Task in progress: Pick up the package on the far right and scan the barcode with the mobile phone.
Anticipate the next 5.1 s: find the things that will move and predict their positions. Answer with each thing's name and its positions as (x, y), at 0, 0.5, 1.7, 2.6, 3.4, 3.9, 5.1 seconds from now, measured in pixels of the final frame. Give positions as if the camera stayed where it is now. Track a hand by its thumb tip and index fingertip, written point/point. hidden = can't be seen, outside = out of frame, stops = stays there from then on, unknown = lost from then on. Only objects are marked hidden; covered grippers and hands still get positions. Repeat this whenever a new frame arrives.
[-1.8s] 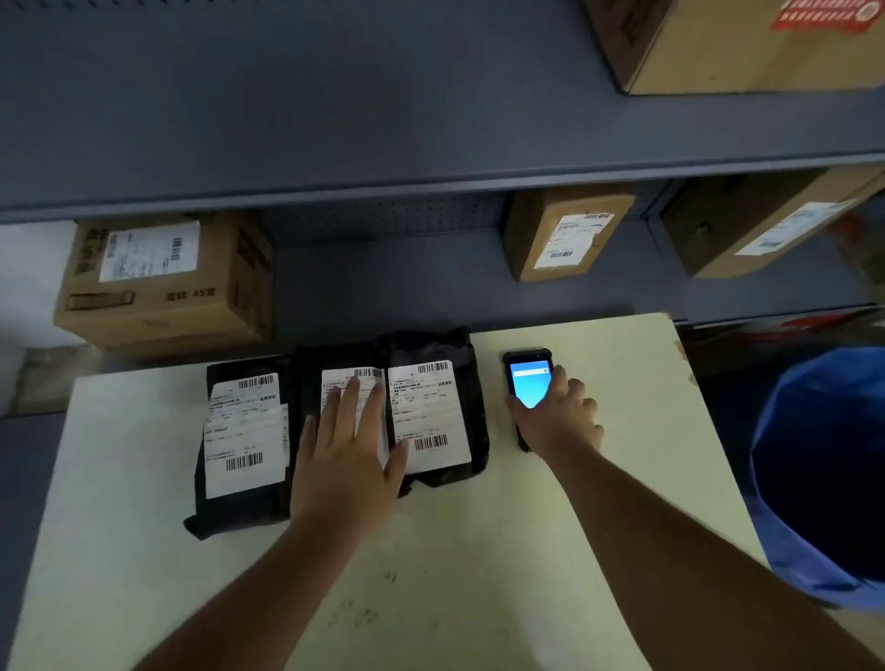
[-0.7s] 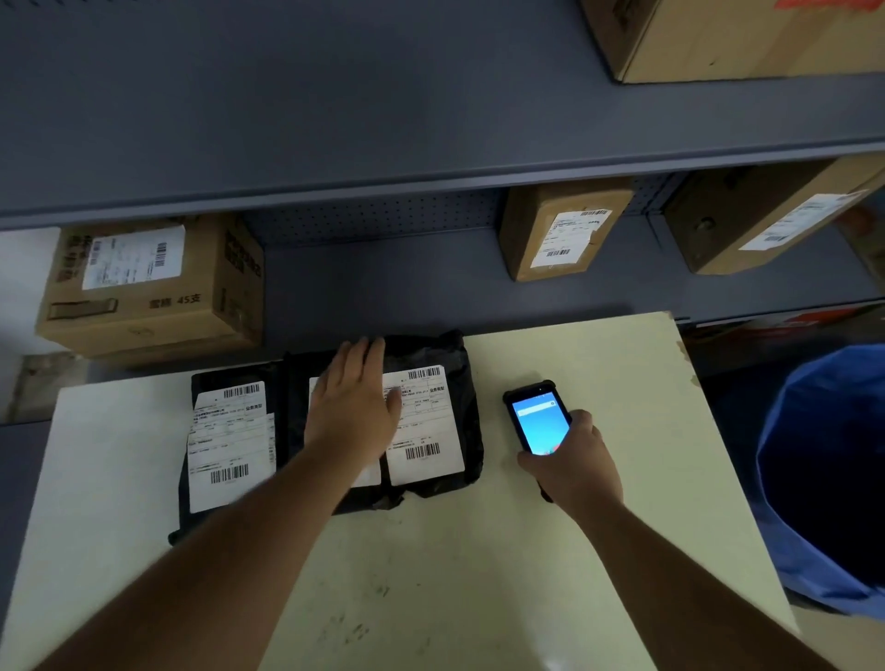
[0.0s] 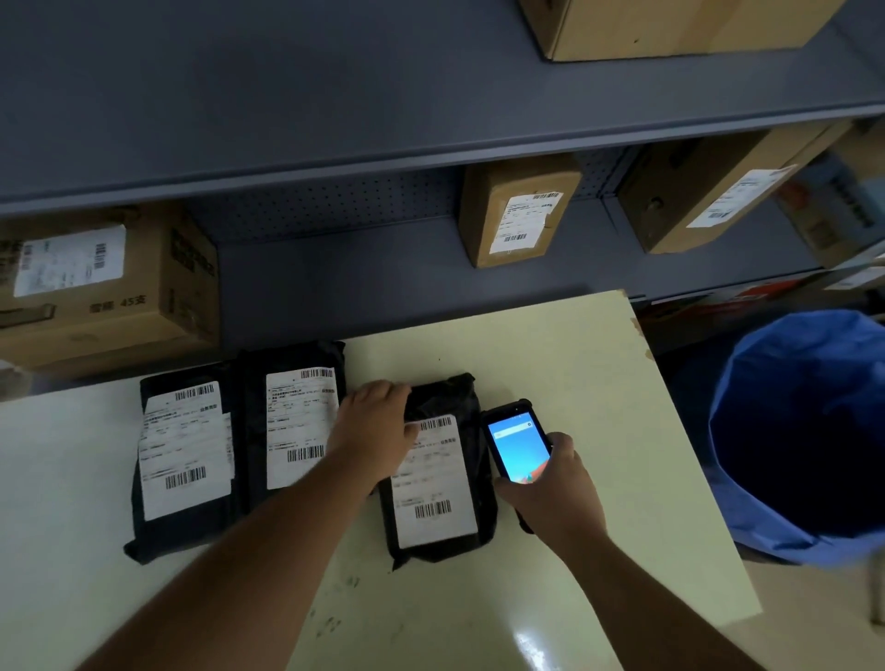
black mobile phone with lit screen: (524, 461) (529, 497) (523, 554) (496, 670) outside (554, 640) (553, 539)
black package with white label: (437, 472) (459, 518) (415, 483) (381, 478) (383, 478) (412, 481) (457, 404)
left hand: (418, 420)/(407, 383) (422, 486)/(378, 450) (400, 472)/(394, 461) (359, 475)/(347, 456) (363, 473)/(350, 453) (395, 460)/(386, 448) (439, 399)/(429, 399)
right hand: (502, 483)/(537, 449) (502, 519)/(541, 485) (514, 602)/(537, 525) outside/(520, 649) outside/(541, 657) outside/(574, 626) (531, 570)/(548, 511)

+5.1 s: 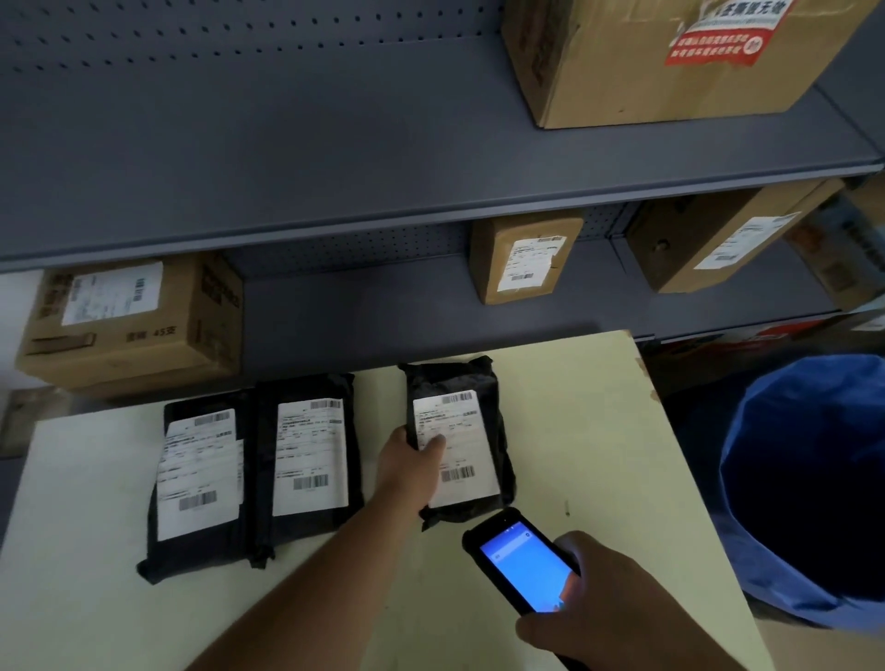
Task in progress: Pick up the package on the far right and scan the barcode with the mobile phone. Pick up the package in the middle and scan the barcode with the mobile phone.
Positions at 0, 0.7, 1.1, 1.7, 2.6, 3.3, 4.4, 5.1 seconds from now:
black mobile phone with lit screen: (541, 582) (464, 595) (468, 598) (467, 602) (429, 632) (371, 665) (409, 624) (447, 587)
black package with white label: (307, 459) (307, 455) (346, 464) (358, 463) (314, 476) (275, 472) (323, 482) (363, 456)
left hand: (440, 434)/(432, 433) (331, 462)/(266, 443) (360, 453)/(285, 447) (386, 451)/(323, 444) (307, 455)/(298, 446) (270, 469)/(257, 438) (316, 444)/(317, 445) (348, 425)/(351, 438)
right hand: (516, 614)/(538, 553) (437, 642)/(466, 581) (442, 642)/(469, 579) (441, 638)/(471, 572) outside/(444, 608) outside/(399, 655) (379, 665)/(433, 622) (421, 622)/(467, 590)

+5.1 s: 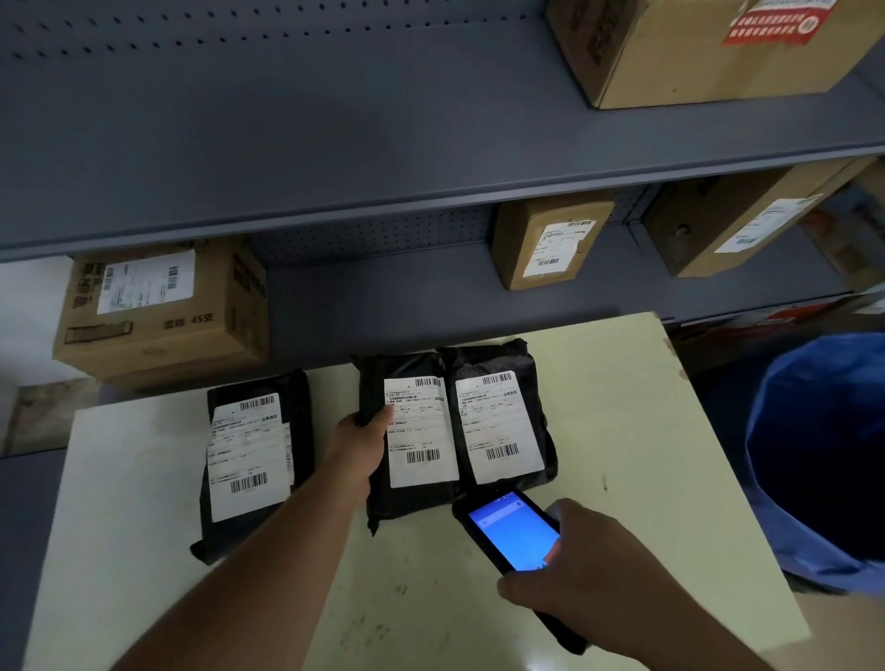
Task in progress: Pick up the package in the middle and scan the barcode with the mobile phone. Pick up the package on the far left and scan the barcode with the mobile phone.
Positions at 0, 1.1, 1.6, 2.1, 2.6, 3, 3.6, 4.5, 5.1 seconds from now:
black mobile phone with lit screen: (526, 549) (430, 578) (424, 576) (449, 574) (461, 579) (446, 589) (339, 639) outside (383, 647)
black package with white label: (252, 462) (262, 461) (266, 459) (291, 450) (309, 458) (297, 467) (242, 468) (232, 487) (280, 475)
left hand: (393, 406)/(393, 420) (246, 441)/(202, 465) (298, 432)/(224, 447) (320, 434)/(246, 416) (322, 433)/(287, 443) (299, 450)/(296, 450) (240, 464)/(241, 437) (226, 484)/(225, 453) (276, 454)/(275, 450)
right hand: (507, 581)/(542, 552) (403, 616)/(444, 566) (398, 614)/(443, 571) (422, 612)/(469, 566) (434, 618)/(472, 567) (423, 633)/(463, 579) outside/(367, 630) outside outside/(413, 642)

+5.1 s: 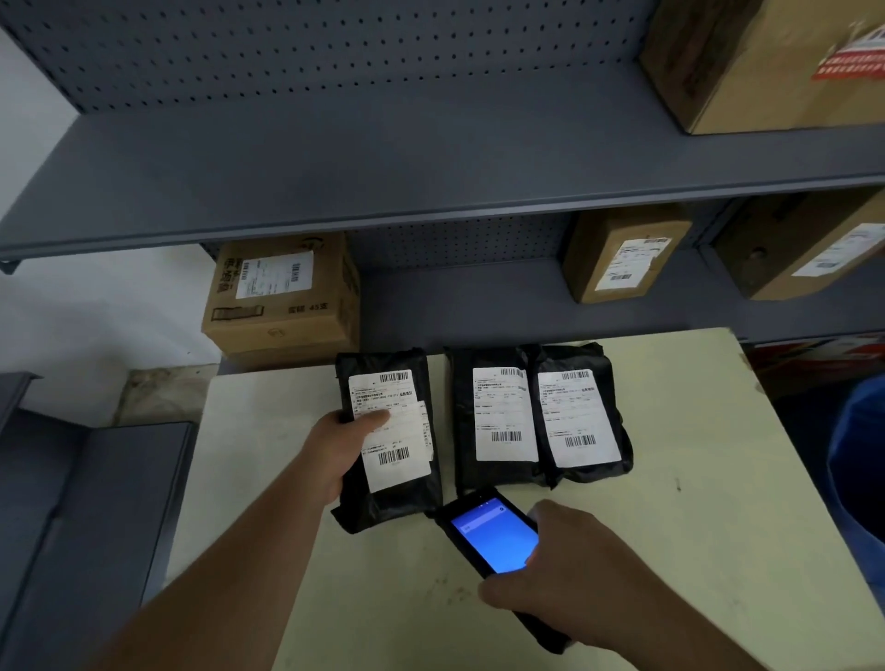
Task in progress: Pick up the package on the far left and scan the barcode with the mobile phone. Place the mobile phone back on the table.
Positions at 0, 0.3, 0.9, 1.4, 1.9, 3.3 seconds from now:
black mobile phone with lit screen: (506, 556) (531, 546) (547, 524) (577, 532) (673, 497) (668, 406)
black package with white label: (389, 436) (401, 426) (404, 423) stops
left hand: (388, 416)/(385, 414) (400, 399)/(396, 407) (396, 397)/(397, 409) (385, 401)/(374, 399) (400, 483)/(384, 450) (531, 449)/(511, 407)
right hand: (483, 584)/(529, 557) (507, 570)/(540, 538) (527, 546)/(555, 519) (561, 559)/(589, 533) (650, 513)/(682, 497) (649, 415)/(691, 407)

